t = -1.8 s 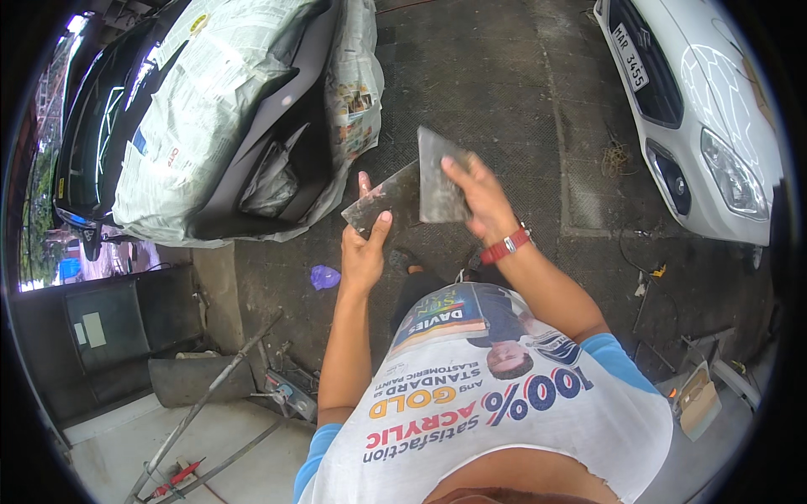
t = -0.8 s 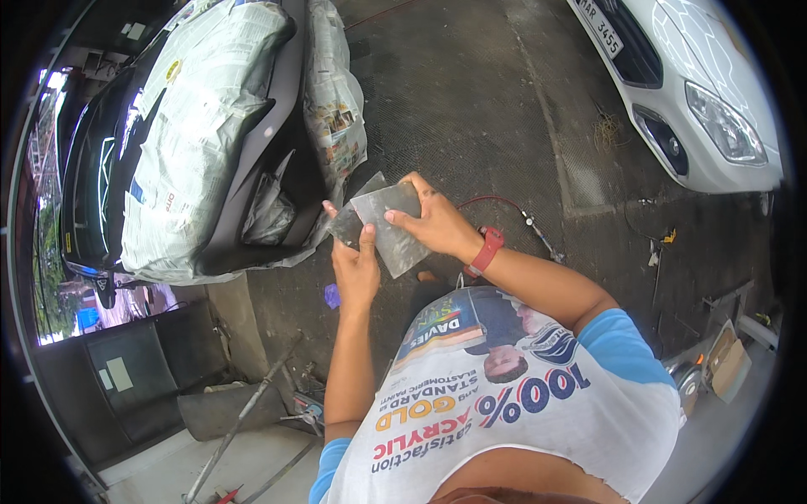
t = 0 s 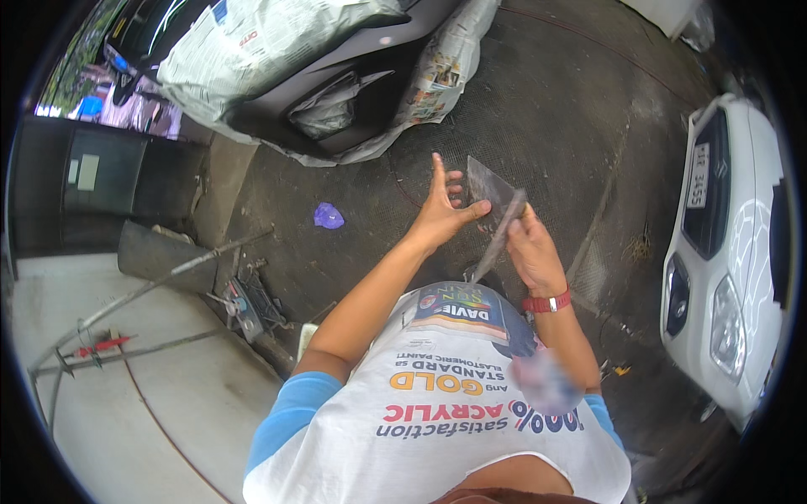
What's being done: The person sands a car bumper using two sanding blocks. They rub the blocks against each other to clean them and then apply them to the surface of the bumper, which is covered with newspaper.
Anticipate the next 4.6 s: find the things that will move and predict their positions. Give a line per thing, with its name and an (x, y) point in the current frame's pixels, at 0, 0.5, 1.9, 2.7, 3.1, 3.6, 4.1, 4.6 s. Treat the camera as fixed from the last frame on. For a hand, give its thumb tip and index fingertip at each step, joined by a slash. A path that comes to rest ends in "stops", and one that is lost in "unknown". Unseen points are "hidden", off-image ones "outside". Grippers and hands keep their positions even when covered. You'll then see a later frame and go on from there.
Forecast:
flat grey metal scraper plate: (489, 192) (515, 138) outside outside outside outside outside outside
flat grey metal scraper plate: (501, 234) (564, 142) (612, 1) outside outside outside outside outside
left hand: (485, 199)/(441, 162) (516, 147)/(502, 113) outside outside outside outside outside outside
right hand: (518, 213)/(502, 195) (569, 124)/(564, 131) outside outside outside outside outside outside

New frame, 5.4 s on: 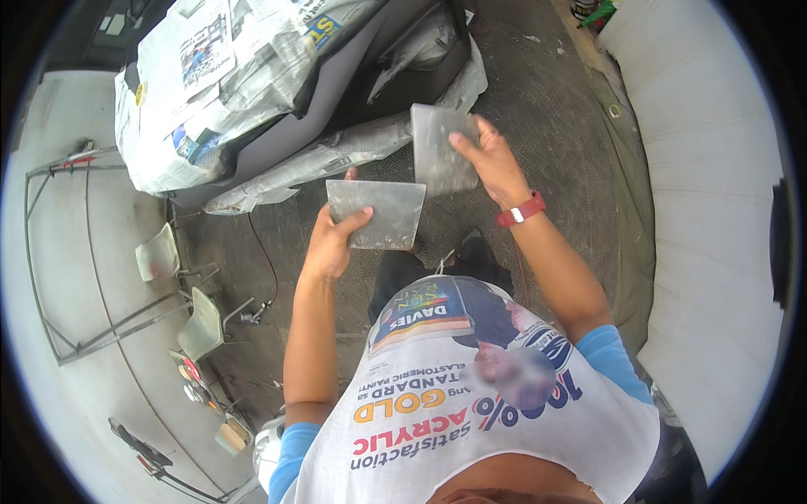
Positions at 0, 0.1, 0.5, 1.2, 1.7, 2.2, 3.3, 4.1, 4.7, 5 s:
flat grey metal scraper plate: (377, 214) (366, 202) (398, 213) (413, 266) (412, 271) (405, 273) (308, 241) (257, 329) (203, 325) (179, 304)
flat grey metal scraper plate: (445, 150) (437, 198) (444, 210) (451, 173) (415, 196) (407, 199) (403, 245) (264, 313) (214, 304) (174, 313)
left hand: (369, 203)/(350, 174) (361, 199)/(340, 172) (393, 214)/(370, 182) (401, 260)/(382, 197) (400, 265)/(392, 213) (390, 267)/(382, 214) (309, 243)/(307, 239) (257, 329)/(268, 323) (203, 329)/(206, 326) (181, 307)/(184, 307)
right hand: (440, 153)/(437, 146) (440, 179)/(432, 169) (459, 206)/(448, 187) (461, 149)/(459, 132) (413, 178)/(419, 159) (403, 182)/(410, 157) (404, 231)/(393, 216) (251, 298)/(255, 289) (207, 298)/(206, 297) (181, 300)/(171, 308)

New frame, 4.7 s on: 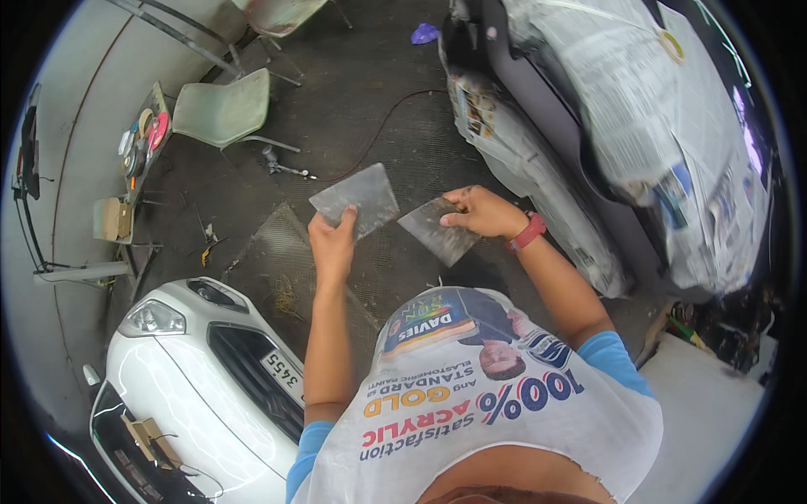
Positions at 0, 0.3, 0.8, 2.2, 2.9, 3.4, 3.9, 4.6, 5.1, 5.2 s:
flat grey metal scraper plate: (357, 202) (342, 116) (312, 47) outside outside outside outside outside outside outside
flat grey metal scraper plate: (440, 228) (335, 125) (325, 21) outside outside outside outside outside outside outside
left hand: (354, 209)/(352, 204) (348, 131)/(342, 130) (297, 45)/(296, 44) outside outside outside outside outside outside outside
right hand: (444, 212)/(433, 199) (378, 132)/(344, 113) (334, 21)/(335, 20) outside outside outside outside outside outside outside

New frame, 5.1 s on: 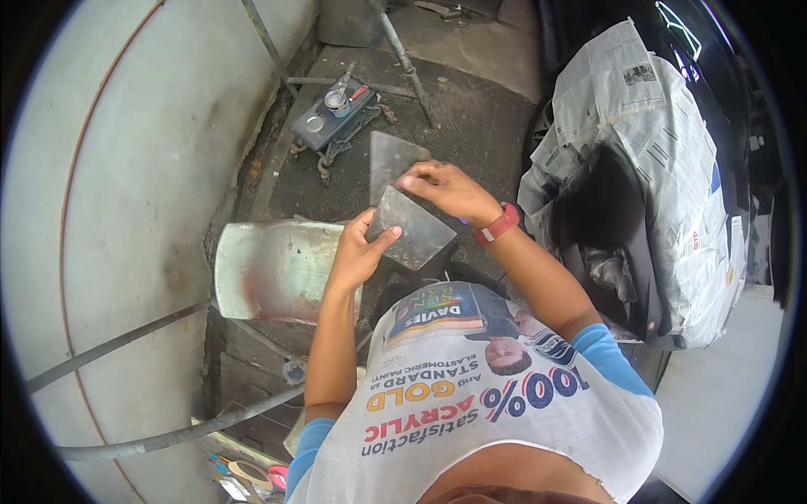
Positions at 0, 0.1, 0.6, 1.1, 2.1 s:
flat grey metal scraper plate: (411, 229) (413, 234) (372, 216) (365, 205) (381, 211)
flat grey metal scraper plate: (396, 165) (385, 173) (425, 178) (430, 164) (401, 171)
left hand: (400, 231)/(396, 215) (399, 229)/(396, 214) (354, 213)/(350, 198) (358, 205)/(351, 194) (382, 219)/(373, 200)
right hand: (407, 185)/(407, 189) (393, 190)/(399, 196) (433, 181)/(432, 186) (443, 165)/(441, 148) (409, 207)/(417, 213)

